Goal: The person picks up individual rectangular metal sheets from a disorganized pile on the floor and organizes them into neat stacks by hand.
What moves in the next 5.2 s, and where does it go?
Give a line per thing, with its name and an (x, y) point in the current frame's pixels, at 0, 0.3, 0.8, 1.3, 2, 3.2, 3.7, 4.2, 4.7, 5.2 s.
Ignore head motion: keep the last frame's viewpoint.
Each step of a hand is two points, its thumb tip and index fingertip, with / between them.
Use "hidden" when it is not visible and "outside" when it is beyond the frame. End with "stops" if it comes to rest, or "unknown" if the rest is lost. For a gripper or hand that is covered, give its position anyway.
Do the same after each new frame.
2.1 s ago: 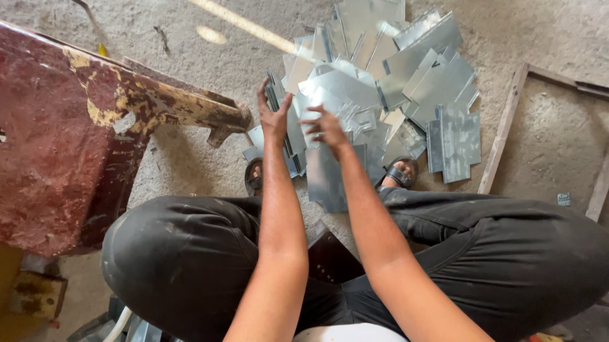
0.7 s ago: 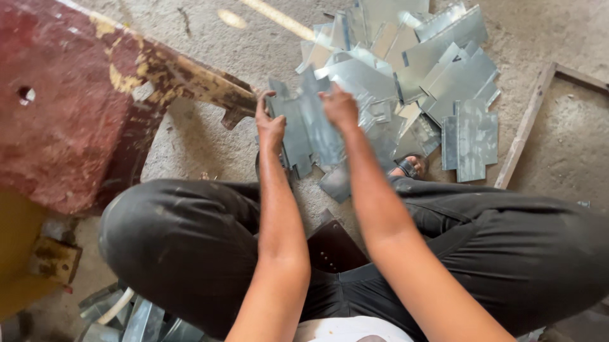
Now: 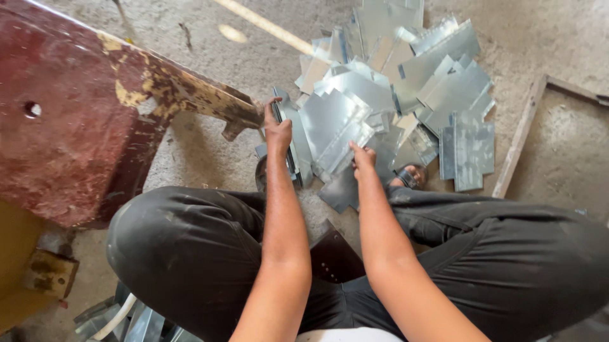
stack of metal sheets: (293, 141) (291, 135) (293, 134) (291, 134) (290, 128) (284, 127) (287, 130) (284, 132) (282, 130) (286, 134)
notched metal sheet: (333, 128) (340, 118) (315, 117) (325, 118) hidden hidden hidden hidden hidden hidden
notched metal sheet: hidden hidden hidden (364, 103) (347, 110) (343, 125) (344, 129) (314, 107) hidden hidden
notched metal sheet: hidden hidden hidden hidden hidden hidden (346, 88) (346, 88) (345, 104) (328, 107)
left hand: (286, 124)/(280, 99) (281, 124)/(273, 94) (282, 116)/(277, 95) (285, 99)/(271, 89) (287, 105)/(272, 91) (284, 113)/(266, 88) (278, 112)/(272, 94) (280, 99)/(270, 94) (283, 105)/(270, 90) (278, 95)/(274, 96)
right hand: (347, 140)/(352, 146) (351, 125)/(363, 124) (325, 103)/(335, 91) (327, 104)/(336, 97) (375, 92)/(403, 77) (374, 114)/(394, 101) (366, 116)/(372, 109) (322, 141)/(337, 120) (347, 134)/(356, 119) (347, 119)/(355, 112)

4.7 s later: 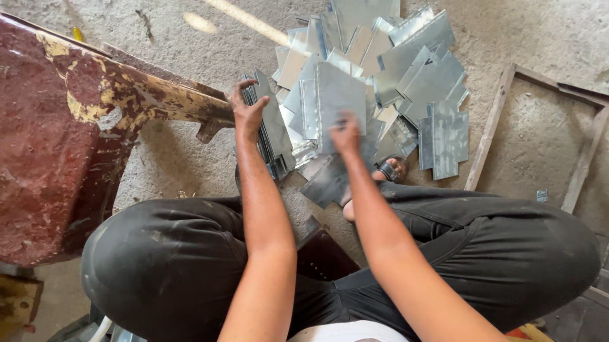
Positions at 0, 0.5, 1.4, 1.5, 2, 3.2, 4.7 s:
notched metal sheet: (339, 100) (323, 104) hidden hidden hidden hidden hidden
dark metal sheet: (333, 179) (333, 179) (333, 179) (333, 179) (333, 179) (364, 129) hidden
notched metal sheet: hidden hidden hidden hidden (359, 119) (359, 119) (341, 108)
left hand: (270, 99)/(255, 82) (264, 88)/(259, 88) (266, 94)/(258, 91) (264, 93)/(257, 89) (281, 94)/(265, 77) stops
right hand: (334, 127)/(343, 111) (336, 112)/(343, 104) (334, 94)/(349, 81) (332, 92)/(347, 77) (344, 103)/(335, 104) (395, 91)/(407, 91) (359, 103)/(387, 84)

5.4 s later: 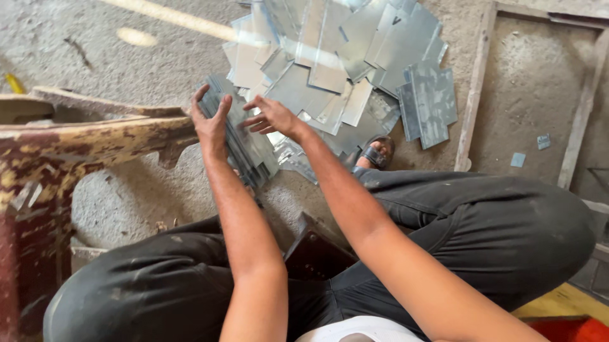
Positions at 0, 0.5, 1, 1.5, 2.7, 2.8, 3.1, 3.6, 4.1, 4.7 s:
stack of metal sheets: (242, 135) (243, 138) (238, 130) (233, 130) (245, 126) (236, 128) (242, 128) (246, 121) (248, 124) (243, 127)
mottled metal sheet: (428, 105) (429, 106) (429, 104) (316, 99) hidden hidden hidden hidden hidden hidden
notched metal sheet: (404, 43) (404, 43) (404, 43) (404, 43) (407, 32) (384, 27) (386, 29) (389, 26) (387, 11) (333, 48)
left hand: (230, 99)/(207, 88) (234, 112)/(213, 96) (224, 112)/(202, 94) (221, 101)/(200, 90) (217, 96)/(200, 83) (211, 98)/(207, 87) (218, 90)/(212, 87) (239, 92)/(216, 88) (240, 94)/(219, 87) (236, 91)/(218, 81)
right hand: (259, 96)/(249, 107) (420, 97)/(463, 88) (431, 87)/(457, 85) (334, 62)/(345, 55) (424, 47)/(430, 53) (414, 31)/(428, 34) (409, 49)/(429, 54) (392, 58)/(422, 63) (374, 29)/(395, 24) (366, 67)/(379, 64)

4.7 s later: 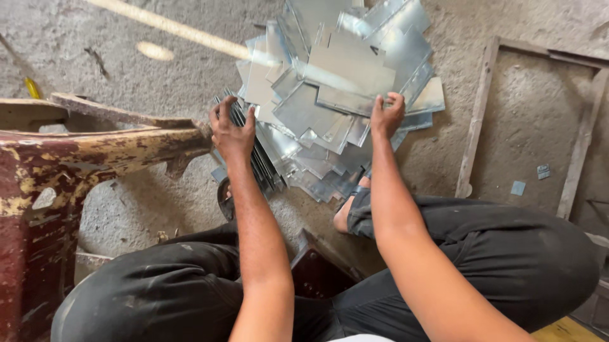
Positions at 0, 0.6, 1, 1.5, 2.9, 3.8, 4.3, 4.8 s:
notched metal sheet: (400, 59) (351, 99) (314, 120) hidden hidden hidden hidden hidden
notched metal sheet: hidden (398, 66) (398, 66) (398, 66) (398, 66) (322, 87) hidden hidden
long metal sheet: (400, 24) (400, 24) (400, 24) (400, 24) (400, 24) (400, 24) (400, 24) (412, 21)
right hand: (378, 93)/(391, 91) (352, 91)/(369, 40) (313, 89)/(319, 80) (333, 82)/(321, 89) (313, 121)/(316, 110) (352, 94)/(357, 98) (356, 72)/(354, 70) (421, 33)/(416, 39)

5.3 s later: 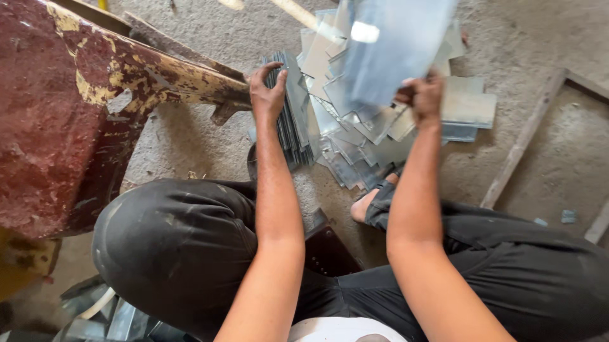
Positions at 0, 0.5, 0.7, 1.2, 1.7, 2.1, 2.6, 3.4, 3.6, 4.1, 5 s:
stack of metal sheets: (293, 111) (296, 118) (297, 116) (297, 110) (310, 113) (325, 113) (310, 115) (306, 117) (303, 116) (308, 120) (302, 119)
notched metal sheet: (406, 57) (406, 57) (407, 61) (411, 41) (323, 112) hidden hidden hidden hidden hidden hidden
left hand: (285, 72)/(280, 65) (296, 73)/(283, 65) (297, 72)/(284, 65) (297, 70)/(288, 72) (311, 67)/(296, 65) (319, 72)/(301, 63) (317, 75)/(297, 65) (314, 68)/(261, 44) (306, 25)/(260, 30) (306, 54)/(273, 65) (295, 64)/(272, 64)
right hand: (411, 80)/(414, 70) (357, 105)/(351, 102) (413, 82)/(431, 82) (417, 67)/(423, 72) (332, 115)/(342, 113) (343, 143)/(335, 153) (327, 142)/(300, 156) (322, 137)/(308, 146) (322, 138)/(310, 146) (320, 141)/(310, 147) (320, 139)/(303, 149)

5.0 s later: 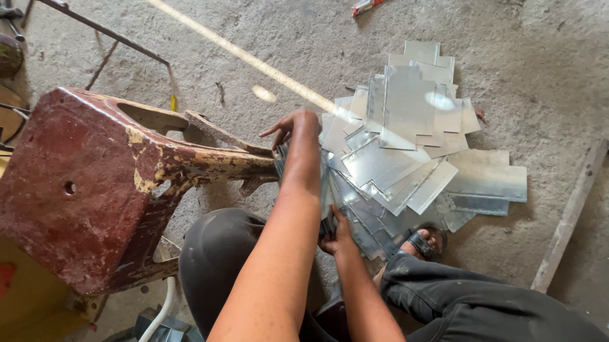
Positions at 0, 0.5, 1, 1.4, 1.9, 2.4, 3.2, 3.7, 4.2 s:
stack of metal sheets: (316, 188) (315, 195) (309, 189) (312, 188) (275, 136) (44, 236) (71, 218) stops
left hand: (308, 143)/(289, 143) (308, 152)/(294, 152) (296, 153)/(285, 142) (305, 138)/(291, 138) (189, 73)/(190, 89) outside/(4, 278) outside unknown
right hand: (335, 206)/(320, 215) (337, 207)/(321, 215) (333, 208)/(325, 214) (336, 204)/(323, 205) (332, 165)/(327, 146) (18, 195)/(80, 121) outside/(2, 105) unknown

